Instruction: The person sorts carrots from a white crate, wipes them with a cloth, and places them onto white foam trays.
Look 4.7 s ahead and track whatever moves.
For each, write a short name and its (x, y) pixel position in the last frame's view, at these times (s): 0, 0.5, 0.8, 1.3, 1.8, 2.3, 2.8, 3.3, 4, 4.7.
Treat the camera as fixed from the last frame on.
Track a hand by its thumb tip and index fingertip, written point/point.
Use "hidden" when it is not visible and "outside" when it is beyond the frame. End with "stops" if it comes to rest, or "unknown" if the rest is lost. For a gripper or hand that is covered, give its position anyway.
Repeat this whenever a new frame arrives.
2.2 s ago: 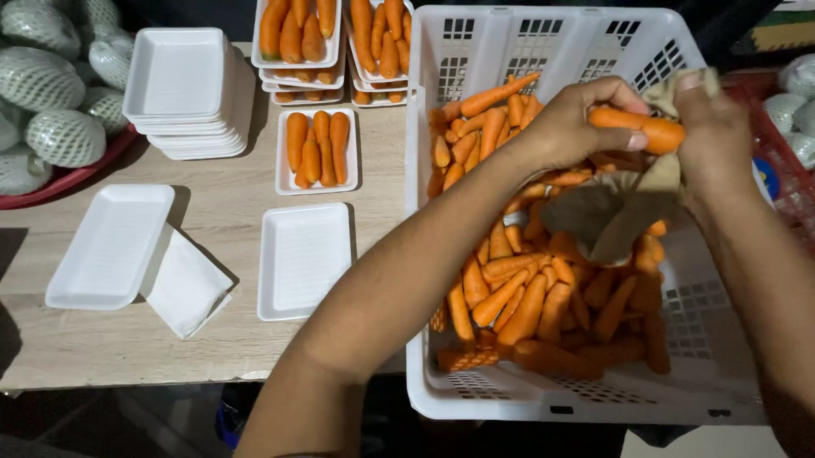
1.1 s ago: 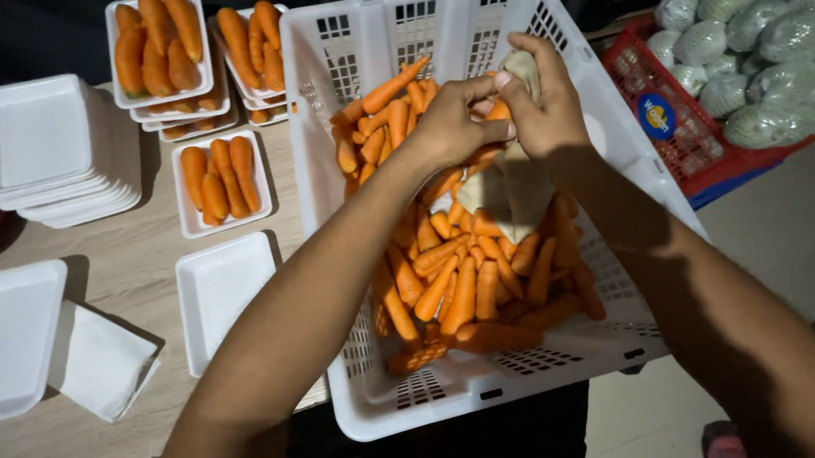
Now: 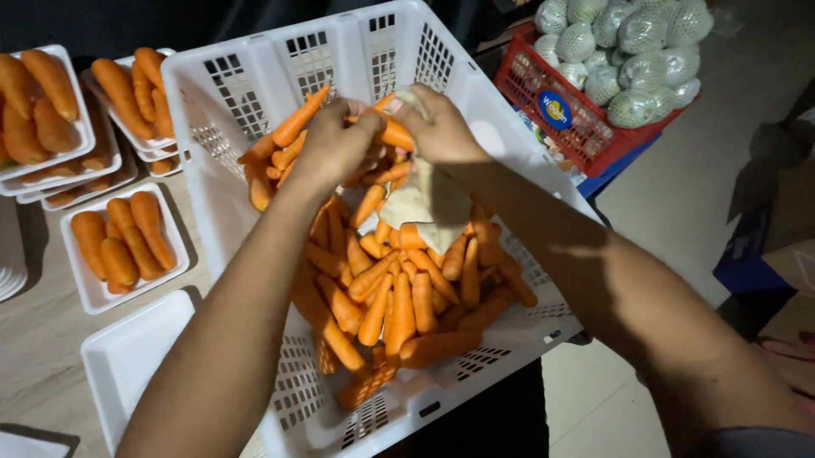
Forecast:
short blunt carrot: (388, 130) (397, 115) (396, 102) (373, 91) (270, 53) (27, 232) (146, 333) (157, 331) (173, 329) (173, 329)
long pointed carrot: (298, 118) (298, 118) (298, 118) (298, 118) (298, 118) (298, 118) (298, 118) (298, 118) (298, 118) (353, 99)
left hand: (375, 118)/(377, 122) (402, 121)/(391, 96) (393, 112)/(383, 83) (373, 93)/(361, 72) (296, 45)/(253, 24) (60, 191)/(25, 166) (171, 308)/(149, 313) (156, 288)/(119, 288) (331, 123)/(319, 82) (340, 139)/(335, 94)
right hand: (393, 104)/(385, 101) (404, 82)/(396, 87) (403, 77)/(380, 93) (422, 60)/(404, 124) (410, 63)/(387, 114) (389, 83)/(394, 139) (395, 91)/(403, 141) (382, 91)/(384, 140) (380, 100)/(381, 136) (386, 110)/(377, 132)

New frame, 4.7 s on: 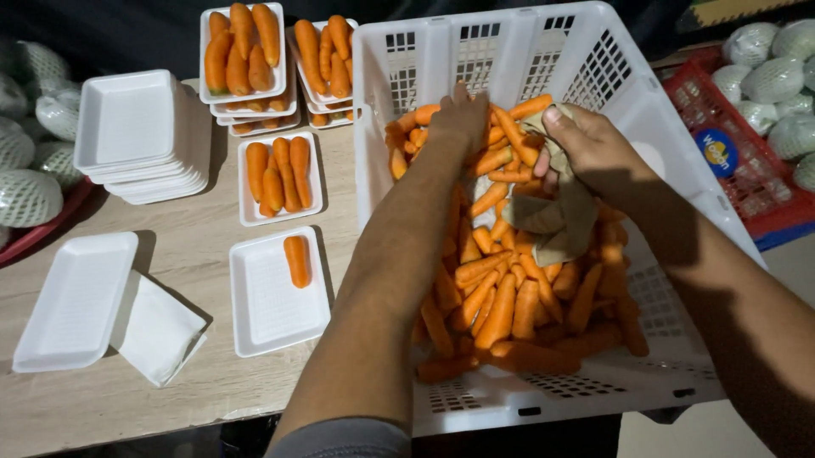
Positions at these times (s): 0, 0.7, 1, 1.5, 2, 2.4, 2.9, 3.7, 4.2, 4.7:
beige cloth: (558, 204) (565, 181) (582, 176) (584, 185) (595, 177) (585, 164) (589, 201) (568, 188) (594, 158) (584, 166)
long pointed carrot: (496, 97) (572, 85) (584, 111) (600, 124) (620, 111) (605, 94) (584, 109) (561, 87) (560, 89) (593, 110)
left hand: (476, 132)/(484, 87) (541, 79)/(561, 80) (566, 145)/(566, 138) (606, 139)/(580, 144) (606, 132)/(580, 154) (579, 117)/(576, 134) (564, 119)/(582, 87) (586, 89)/(579, 102) (579, 96)/(579, 91) (602, 141)/(566, 111)
right hand: (546, 112)/(526, 132) (632, 66)/(616, 60) (641, 57)/(644, 36) (614, 74)/(607, 72) (674, 48)/(628, 91) (645, 46)/(613, 53) (613, 75)/(582, 114) (634, 52)/(616, 90) (691, 33)/(631, 49) (633, 57)/(605, 60)

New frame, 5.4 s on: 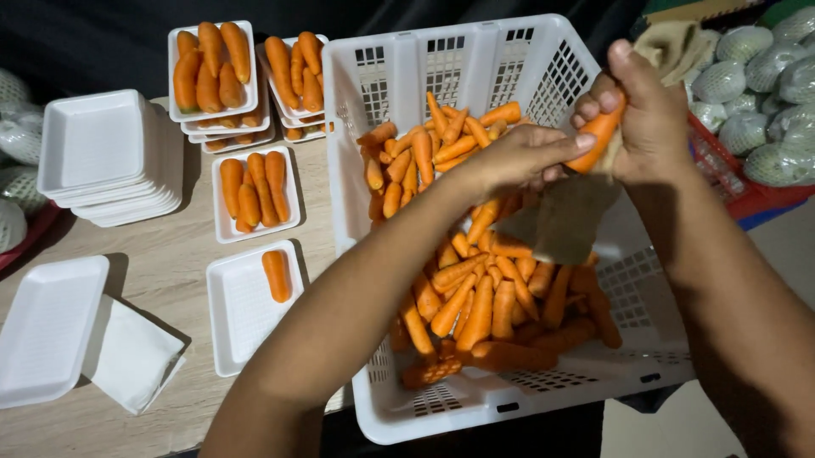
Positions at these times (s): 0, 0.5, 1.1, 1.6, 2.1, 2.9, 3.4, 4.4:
beige cloth: (579, 197) (570, 199) (574, 206) (579, 202) (578, 211) (594, 170) (555, 203) (559, 183)
long pointed carrot: (596, 132) (591, 131) (588, 140) (584, 145) (589, 158) (575, 101) (569, 145) (565, 94)
left hand: (592, 142)/(569, 168) (597, 164)/(557, 156) (583, 157)/(544, 176) (609, 167)/(572, 190) (600, 211)/(578, 224) (573, 144)/(548, 171) (579, 167)/(556, 179) (563, 112)/(560, 89)
right hand: (614, 44)/(618, 91) (618, 39)/(617, 73) (614, 39)/(613, 89) (592, 67)/(587, 94) (595, 92)/(594, 92) (667, 43)/(640, 65) (569, 97)/(621, 65) (603, 60)/(565, 93)

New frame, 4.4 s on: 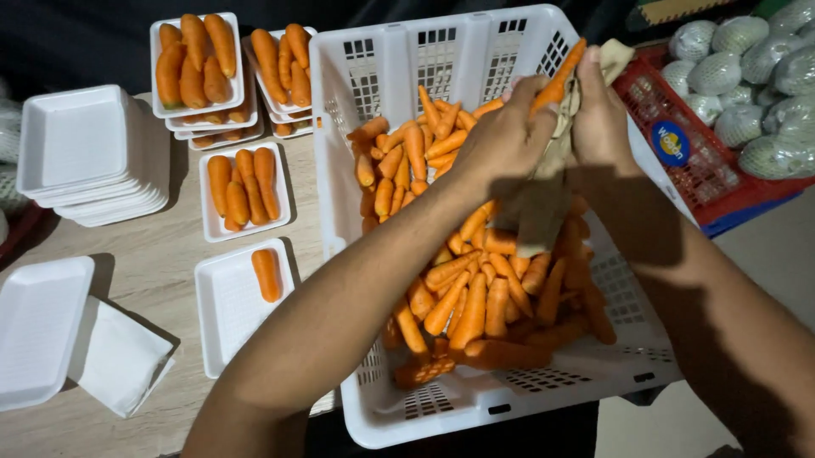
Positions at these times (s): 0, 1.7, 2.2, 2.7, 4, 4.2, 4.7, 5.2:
beige cloth: (550, 178) hidden hidden (584, 168) (557, 173) (549, 197) (566, 201) (595, 172)
long pointed carrot: (555, 87) (178, 317) (241, 312) hidden (250, 297) stops
thick tapered carrot: hidden hidden hidden hidden (549, 93) (544, 125) (561, 140) (604, 124)
left hand: (553, 105)/(551, 81) (177, 256)/(180, 254) (247, 265)/(229, 275) (297, 172)/(265, 167) (539, 125)/(531, 113) (539, 145)/(543, 128) (571, 158)/(563, 158) (592, 156)/(601, 151)

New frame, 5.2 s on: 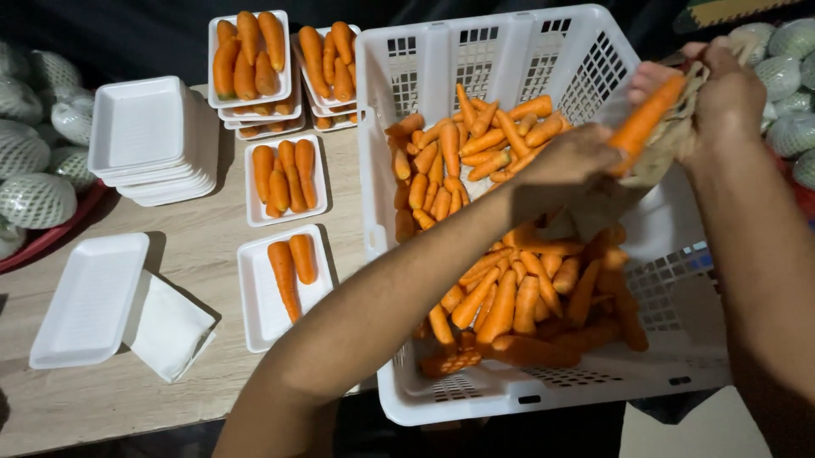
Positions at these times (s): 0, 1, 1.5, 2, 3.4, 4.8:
beige cloth: (630, 172) (612, 166) (593, 203) (591, 204) (573, 199) (576, 194)
thick tapered carrot: (643, 122) (602, 119) (563, 90) (553, 89) (565, 117) (576, 103)
left hand: (629, 153)/(638, 149) (580, 143)/(603, 100) (535, 100)/(527, 45) (558, 85)/(554, 78) (559, 96)/(561, 128) (582, 106)/(585, 109)
right hand: (715, 46)/(685, 51) (659, 61)/(633, 63) (576, 93)/(574, 108) (602, 76)/(576, 114) (614, 65)/(589, 53) (597, 79)/(574, 83)

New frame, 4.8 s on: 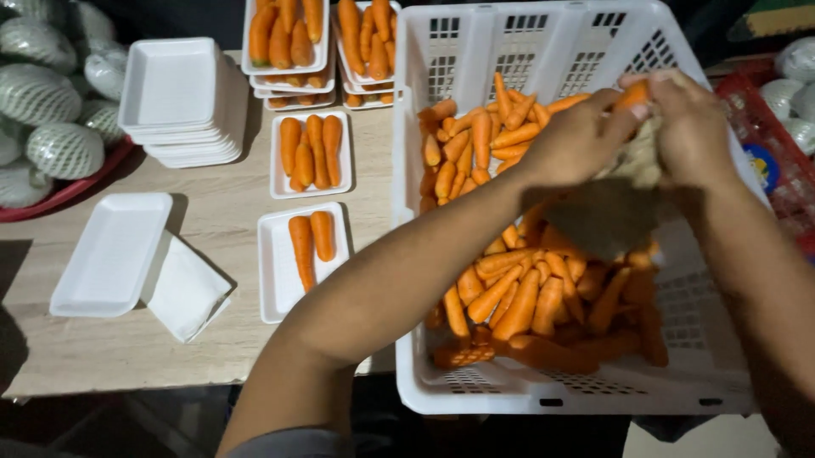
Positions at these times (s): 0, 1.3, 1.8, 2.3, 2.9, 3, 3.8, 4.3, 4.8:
beige cloth: (614, 197) hidden hidden (616, 209) (606, 223) (607, 223) (601, 232) (606, 229) (619, 221)
thick tapered carrot: (629, 100) (615, 138) (573, 93) (530, 46) (507, 15) (323, 97) (274, 242) (281, 255) (281, 255)
left hand: (640, 104)/(638, 108) (616, 92)/(626, 91) (584, 95)/(596, 101) (531, 43)/(527, 32) (499, 16)/outside (338, 93)/(318, 67) (280, 243)/(270, 246) (439, 90)/(415, 79) (520, 106)/(525, 99)

